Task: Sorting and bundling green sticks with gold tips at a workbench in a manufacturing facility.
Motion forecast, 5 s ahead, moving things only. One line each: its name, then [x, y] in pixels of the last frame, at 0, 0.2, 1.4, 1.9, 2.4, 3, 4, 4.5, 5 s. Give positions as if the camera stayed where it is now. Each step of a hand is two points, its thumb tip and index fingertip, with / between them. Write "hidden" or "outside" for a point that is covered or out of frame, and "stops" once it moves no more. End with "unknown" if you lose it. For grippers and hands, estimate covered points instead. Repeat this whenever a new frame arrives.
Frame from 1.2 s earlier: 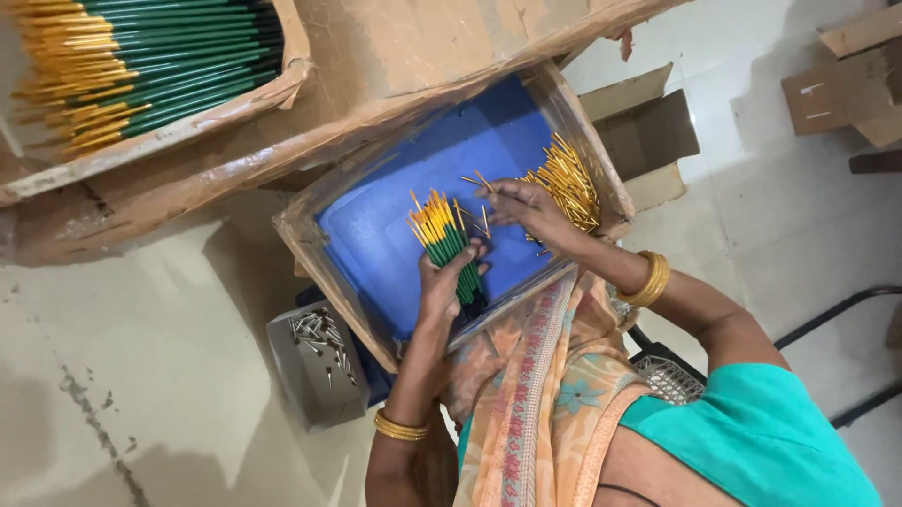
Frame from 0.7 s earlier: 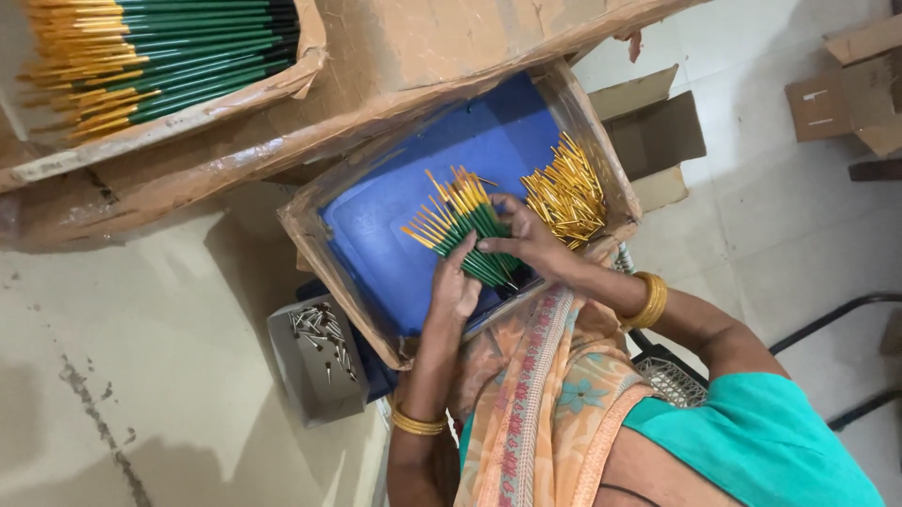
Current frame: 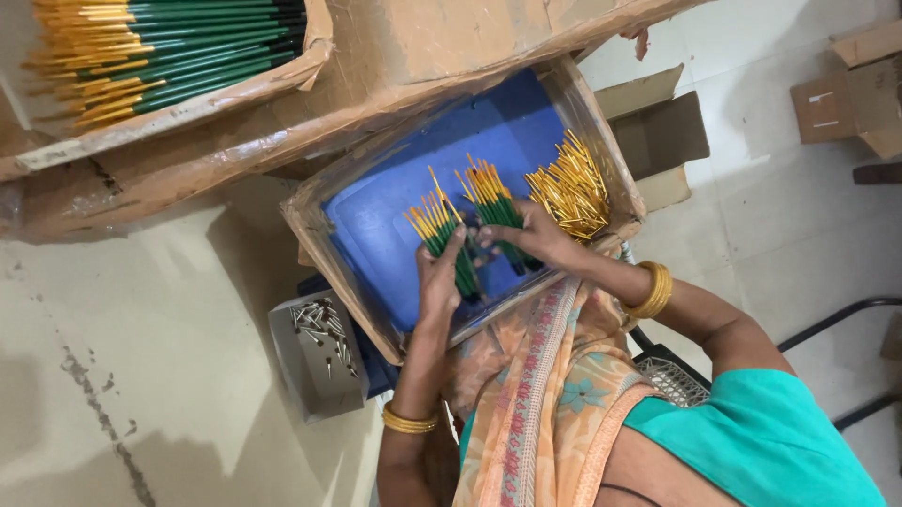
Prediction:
bundle of green sticks with gold tips: [451, 239] [502, 210] [467, 261] [418, 248] [473, 235] [466, 240] [408, 276] [432, 253] [414, 223]
left hand: [463, 229]/[464, 225] [452, 235]/[451, 223] [455, 251]/[466, 249] [432, 235]/[446, 232] [465, 228]/[466, 225] [459, 220]/[455, 211] [420, 268]/[420, 265] [432, 251]/[437, 243] [442, 236]/[389, 201]
right hand: [487, 234]/[479, 227] [492, 222]/[489, 219] [499, 251]/[467, 235] [481, 253]/[482, 245] [477, 249]/[466, 245] [483, 241]/[477, 245] [463, 249]/[468, 229] [445, 285]/[442, 235] [411, 242]/[400, 209]

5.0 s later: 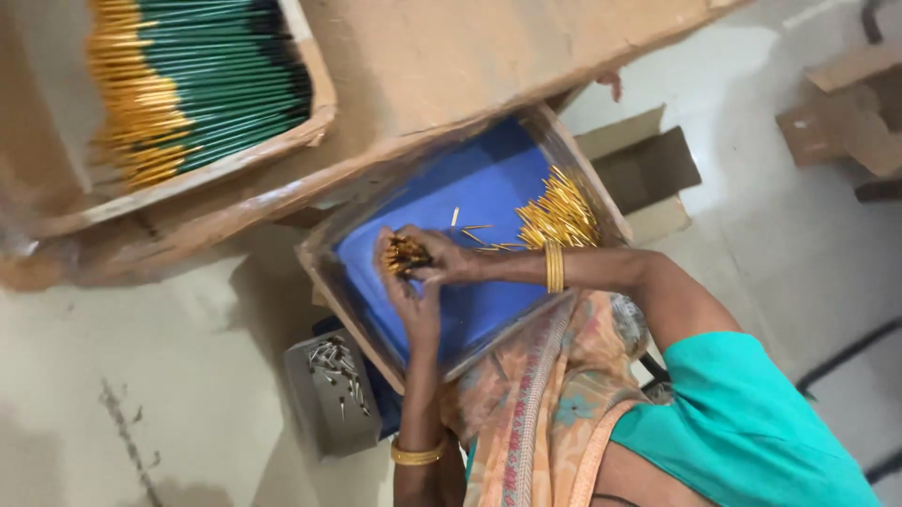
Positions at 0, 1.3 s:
bundle of green sticks with gold tips: [407, 256] [409, 219]
left hand: [433, 267]/[382, 238] [373, 283]/[322, 272]
right hand: [407, 275]/[395, 244] [449, 179]/[409, 170]

